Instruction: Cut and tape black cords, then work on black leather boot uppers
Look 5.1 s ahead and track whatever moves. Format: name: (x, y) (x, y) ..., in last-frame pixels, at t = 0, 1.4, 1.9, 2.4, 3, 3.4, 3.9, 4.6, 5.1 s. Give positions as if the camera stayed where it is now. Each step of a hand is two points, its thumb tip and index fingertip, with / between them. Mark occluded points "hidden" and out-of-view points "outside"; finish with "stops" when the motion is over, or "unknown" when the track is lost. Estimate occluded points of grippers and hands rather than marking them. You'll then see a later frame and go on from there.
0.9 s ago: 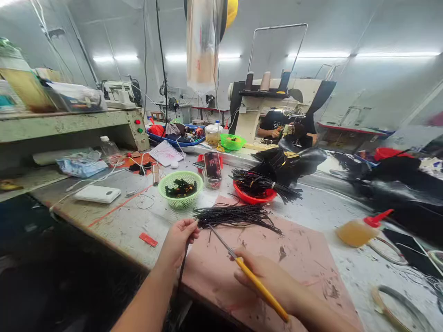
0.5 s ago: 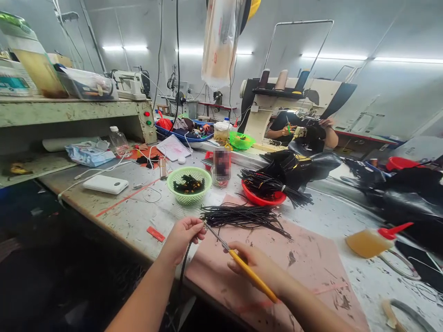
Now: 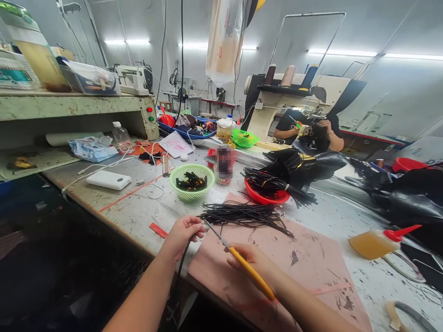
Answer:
yellow and green handled scissors: (234, 252) (392, 266) (378, 269) (376, 265) (367, 241) stops
roll of masking tape: (410, 321) (410, 321) (410, 321) (410, 321) (410, 321) (398, 316) outside outside outside
long black braided cord: (183, 256) (279, 283) (297, 291) (295, 292) (289, 249) (322, 264) (336, 294) (337, 292) (335, 290)
right hand: (225, 259)/(232, 266) (362, 274)/(356, 253) (359, 276)/(354, 259) (360, 270)/(354, 252) (359, 244)/(371, 252) (403, 307)/(412, 316) (341, 321)/(340, 318) (338, 313)/(339, 318) (337, 312)/(332, 298)

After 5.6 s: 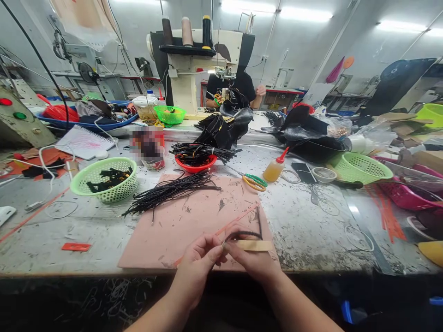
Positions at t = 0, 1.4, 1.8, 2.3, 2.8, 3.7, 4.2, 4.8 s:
yellow and green handled scissors: (249, 180) (249, 180) (249, 180) (249, 180) (244, 184) (137, 244) (130, 243) (174, 248)
roll of masking tape: (252, 245) (305, 221) (295, 231) stops
long black braided cord: (239, 233) (209, 252) (213, 248) (116, 268) (110, 278) (106, 276) (106, 279) (182, 261)
left hand: (228, 244)/(222, 253) (214, 254)/(207, 256) (225, 268)/(219, 273) (144, 224)/(140, 231) (135, 227)/(134, 233) (126, 224)/(129, 227) (122, 227)/(126, 230) (186, 257)/(186, 258)
right hand: (224, 243)/(226, 245) (285, 223)/(284, 223) (220, 239)/(217, 215) (230, 177)/(230, 170) (252, 192)/(257, 179) (154, 252)/(158, 244) (145, 251)/(156, 248) (185, 252)/(181, 232)

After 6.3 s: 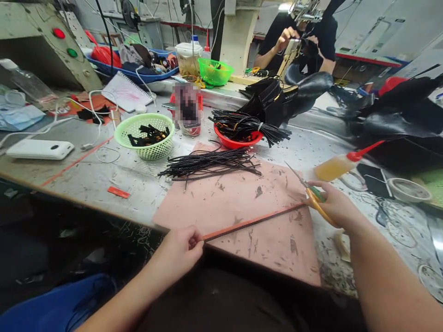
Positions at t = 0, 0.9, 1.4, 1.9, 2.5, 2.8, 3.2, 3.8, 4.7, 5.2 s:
yellow and green handled scissors: (310, 194) (300, 167) (327, 173) stops
roll of masking tape: (342, 247) (349, 234) (353, 227) (283, 237) (288, 238) (286, 238) (289, 241) (291, 235) (298, 242) (294, 239)
long black braided cord: (253, 222) (242, 189) (250, 187) (262, 208) (261, 206) (260, 207) (257, 205) (263, 206) (311, 220) (284, 222)
left hand: (202, 242)/(203, 249) (215, 215)/(207, 212) (238, 212)/(228, 208) (255, 228)/(247, 231) (255, 224)/(247, 222) (254, 225)/(250, 226) (252, 224)/(252, 228) (256, 230)/(247, 231) (269, 242)/(264, 242) (256, 231)/(253, 240)
right hand: (303, 200)/(305, 187) (303, 170)/(305, 160) (334, 222)/(345, 232) (261, 225)/(265, 232) (257, 227)/(259, 228) (254, 224)/(258, 228) (254, 223)/(255, 216) (255, 224)/(259, 231) (263, 236)/(257, 238) (257, 229)/(254, 234)

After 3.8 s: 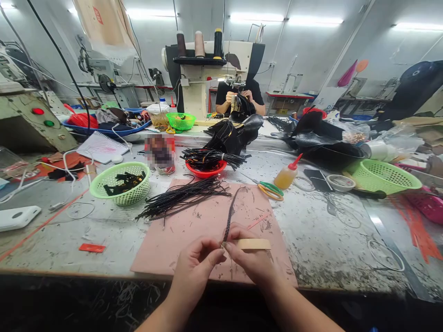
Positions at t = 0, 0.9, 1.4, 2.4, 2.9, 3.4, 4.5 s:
yellow and green handled scissors: (266, 188) (266, 188) (266, 188) (259, 187) (264, 189) (264, 195) (156, 237)
roll of masking tape: (253, 245) (253, 249) (255, 249) (289, 223) (299, 216) stops
long black braided cord: (228, 226) (257, 228) (246, 236) (144, 253) (124, 256) (120, 265) (123, 261)
short black cord piece: hidden hidden hidden (195, 240) (204, 192) hidden hidden
left hand: (225, 249)/(220, 252) (228, 254)/(231, 258) (226, 250)/(227, 260) (168, 202)/(164, 209) (142, 210)/(141, 215) (140, 217)/(139, 222) (140, 219)/(140, 224)
right hand: (223, 244)/(229, 249) (227, 251)/(222, 255) (225, 248)/(224, 253) (261, 187)/(259, 184) (229, 191)/(225, 187) (265, 199)/(265, 189) (156, 246)/(167, 245)

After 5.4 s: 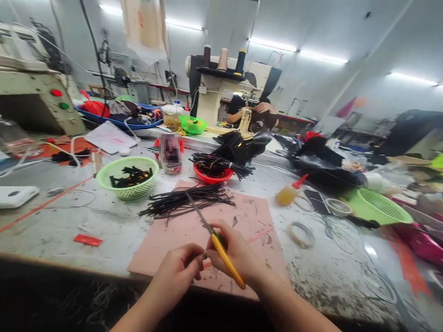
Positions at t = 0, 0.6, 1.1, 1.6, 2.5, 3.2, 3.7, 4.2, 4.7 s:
yellow and green handled scissors: (215, 240) (280, 216) (280, 218) (279, 219) (262, 196) (268, 199) stops
roll of masking tape: (301, 234) hidden hidden hidden hidden (258, 259) (253, 266) (258, 263) (256, 276)
long black braided cord: (205, 255) (223, 252) (232, 250) (237, 254) (219, 223) (234, 236) (227, 235) (232, 230) (237, 231)
right hand: (209, 255)/(202, 229) (280, 224)/(274, 209) (277, 225)/(273, 213) (277, 227)/(275, 217) (266, 195)/(270, 195) (245, 259)/(243, 254) (229, 258)/(230, 265) (243, 255)/(234, 251) (232, 272)/(224, 262)

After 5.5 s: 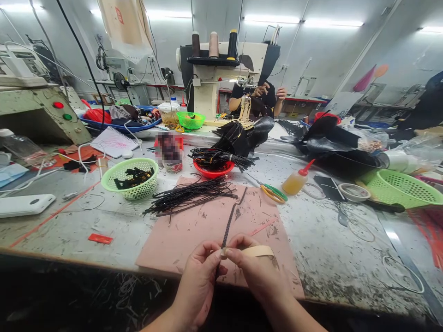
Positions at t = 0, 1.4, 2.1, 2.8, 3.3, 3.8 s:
yellow and green handled scissors: (269, 191) (269, 191) (269, 191) (269, 191) (254, 200) (161, 242)
roll of masking tape: (258, 255) (259, 254) (261, 257) (307, 229) stops
long black braided cord: (227, 229) (249, 226) (256, 241) (126, 255) (122, 265) (122, 264)
left hand: (225, 249)/(220, 254) (231, 256)/(228, 262) (232, 258)/(223, 271) (154, 214)/(149, 220) (151, 219)/(151, 224) (149, 220)/(149, 226)
right hand: (225, 251)/(232, 251) (231, 256)/(227, 257) (235, 247)/(229, 250) (294, 196)/(295, 199) (249, 203)/(248, 190) (168, 253)/(175, 247)

